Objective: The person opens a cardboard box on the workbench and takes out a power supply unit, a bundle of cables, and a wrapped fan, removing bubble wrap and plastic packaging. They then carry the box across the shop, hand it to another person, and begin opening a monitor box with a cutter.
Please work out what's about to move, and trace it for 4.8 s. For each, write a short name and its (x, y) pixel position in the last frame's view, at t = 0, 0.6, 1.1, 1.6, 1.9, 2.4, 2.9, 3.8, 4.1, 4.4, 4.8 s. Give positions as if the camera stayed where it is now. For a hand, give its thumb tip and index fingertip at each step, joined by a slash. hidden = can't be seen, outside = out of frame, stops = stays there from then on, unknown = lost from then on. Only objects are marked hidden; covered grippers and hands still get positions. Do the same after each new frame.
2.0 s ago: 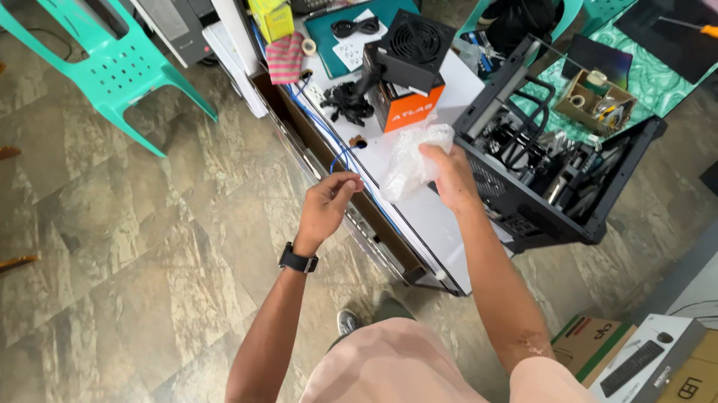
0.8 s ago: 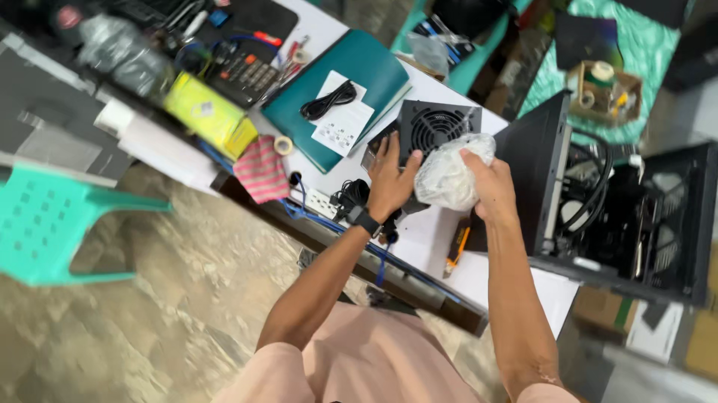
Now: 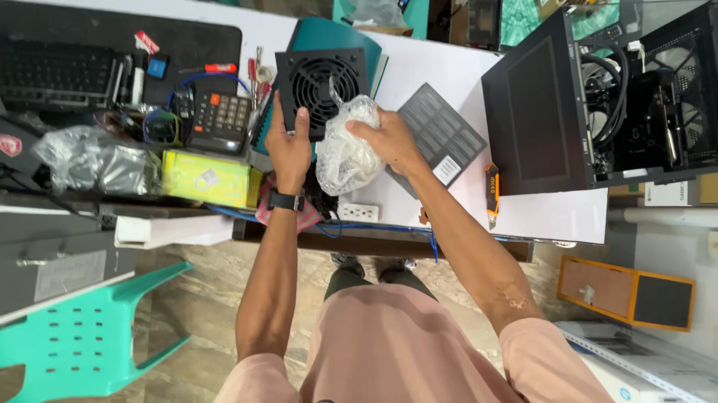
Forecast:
crumpled clear bubble wrap: (347, 148) (348, 128) (475, 93) (465, 192) (477, 206) (465, 221) (493, 132) hidden hidden hidden hidden
black power supply unit with attached cables: (322, 92) (336, 95) (383, 88) stops
black and orange ATLAS box: (435, 140) (435, 140) (435, 140) (457, 130) (456, 130) (467, 111) (470, 109) (468, 110) (463, 108) stops
left hand: (303, 109)/(277, 90) (316, 98)/(306, 83) (380, 154)/(386, 112) (430, 142)/(422, 130) (437, 171)/(446, 131) (456, 143)/(454, 109) (459, 53)/(437, 42) (450, 112)/(434, 92) (436, 137)/(426, 104) stops
right hand: (351, 124)/(349, 118) (349, 108)/(363, 110) (489, 84)/(503, 56) (463, 169)/(447, 147) (481, 184)/(465, 159) (455, 203)/(454, 168) (514, 124)/(522, 111) (541, 127)/(547, 112) (483, 149)/(489, 123) (480, 147)/(483, 129) (478, 147)/(481, 131)

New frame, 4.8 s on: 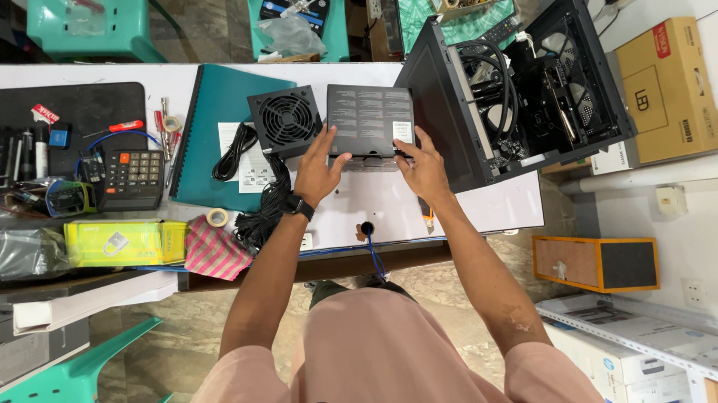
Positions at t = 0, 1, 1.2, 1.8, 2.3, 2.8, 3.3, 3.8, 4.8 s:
left hand: (350, 156)/(333, 126) (349, 156)/(342, 130) (349, 156)/(342, 131) (349, 154)/(343, 130) (349, 158)/(342, 133) (349, 157)/(342, 131) (351, 164)/(357, 143) (362, 165)/(361, 150) (304, 161)/(261, 148)
right hand: (397, 158)/(396, 142) (397, 156)/(397, 139) (397, 157)/(395, 139) (400, 153)/(398, 138) (399, 156)/(398, 140) (399, 155)/(398, 138) (385, 168)/(383, 150) (377, 162)/(380, 144) (381, 154)/(401, 128)

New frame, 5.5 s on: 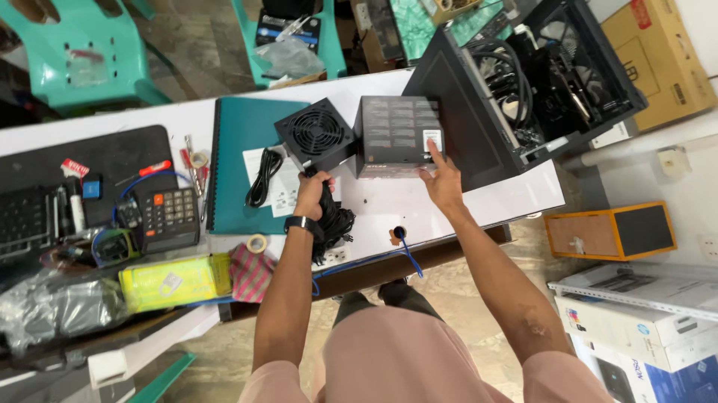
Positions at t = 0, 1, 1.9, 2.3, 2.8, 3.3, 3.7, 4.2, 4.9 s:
black and orange ATLAS box: (398, 134) (485, 240) (664, 219) (697, 147) (632, 54) outside outside outside outside
cardboard organizer tray with tape rolls: (451, 8) (451, 8) (451, 8) (451, 8) (451, 8) (451, 8) (451, 8) (431, 20) (448, 6)
left hand: (329, 171)/(316, 167) (418, 247)/(421, 220) (609, 181)/(618, 188) (657, 122)/(654, 119) (611, 62)/(592, 66) (576, 12)/(542, 10) outside outside outside
right hand: (415, 171)/(428, 135) (571, 256)/(567, 226) outside outside (671, 69)/(665, 49) outside outside outside outside

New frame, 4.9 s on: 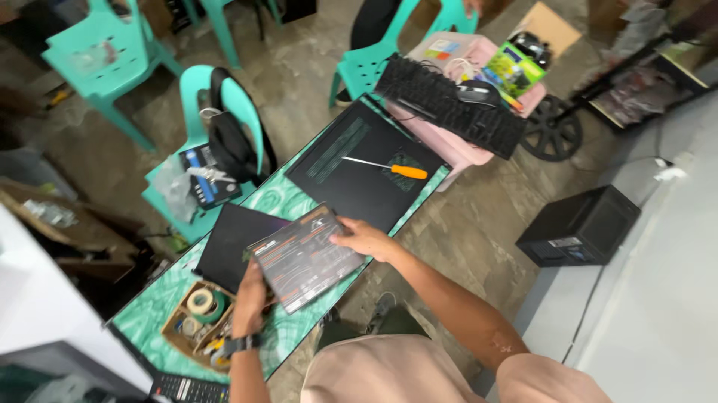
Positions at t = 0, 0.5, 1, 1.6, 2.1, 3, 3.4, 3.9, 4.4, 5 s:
black and orange ATLAS box: (305, 257) (411, 222) (591, 218) (637, 144) (591, 33) outside outside (401, 44) (392, 59) (392, 59)
left hand: (253, 258)/(265, 259) (349, 207)/(356, 206) (547, 206)/(524, 212) (598, 136)/(576, 122) (577, 48)/(532, 56) (490, 16)/(468, 25) (447, 25)/(431, 36) (416, 63)/(404, 70) (418, 56)/(407, 69) outside/(452, 5)
right hand: (329, 238)/(332, 218) (437, 190)/(438, 181) (609, 196)/(597, 180) (634, 118)/(625, 107) (605, 36)/(615, 9) outside outside (411, 38)/(403, 40) (417, 54)/(405, 56) (465, 3)/(454, 5)

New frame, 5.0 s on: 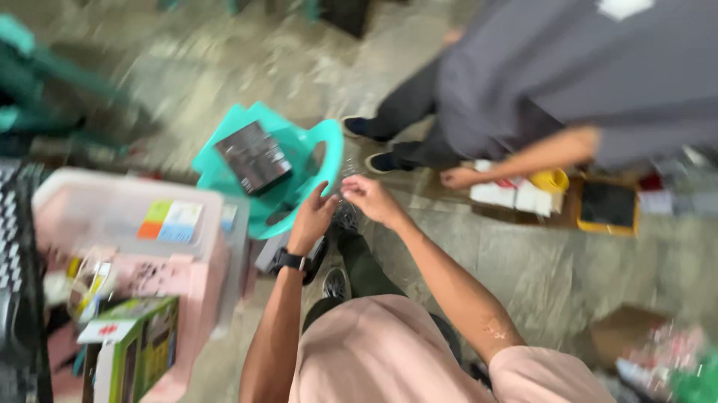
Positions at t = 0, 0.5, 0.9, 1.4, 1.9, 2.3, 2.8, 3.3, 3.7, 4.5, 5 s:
left hand: (336, 199)/(326, 181) (457, 236)/(456, 220) (579, 253)/(579, 257) (710, 259)/(704, 262) outside outside outside outside outside outside outside
right hand: (347, 194)/(344, 183) (472, 225)/(471, 212) (586, 259)/(587, 249) (706, 276)/(706, 269) outside outside outside outside outside outside outside

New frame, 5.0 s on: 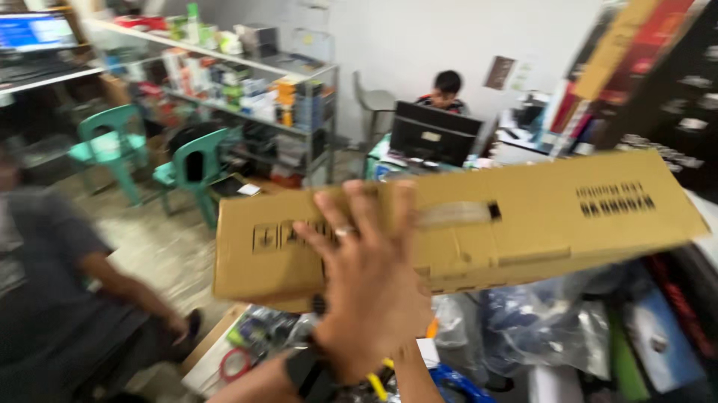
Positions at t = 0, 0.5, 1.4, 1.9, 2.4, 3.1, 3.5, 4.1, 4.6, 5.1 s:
yellow-brown N-Vision LED monitor box: (449, 229) (227, 281) outside outside outside outside outside outside outside outside
left hand: (414, 282)/(404, 187) (285, 293)/(263, 257) (65, 392)/(52, 367) outside outside outside outside outside outside outside
right hand: (399, 296)/(393, 265) (269, 304)/(252, 286) (83, 388)/(45, 361) outside outside outside outside outside outside outside

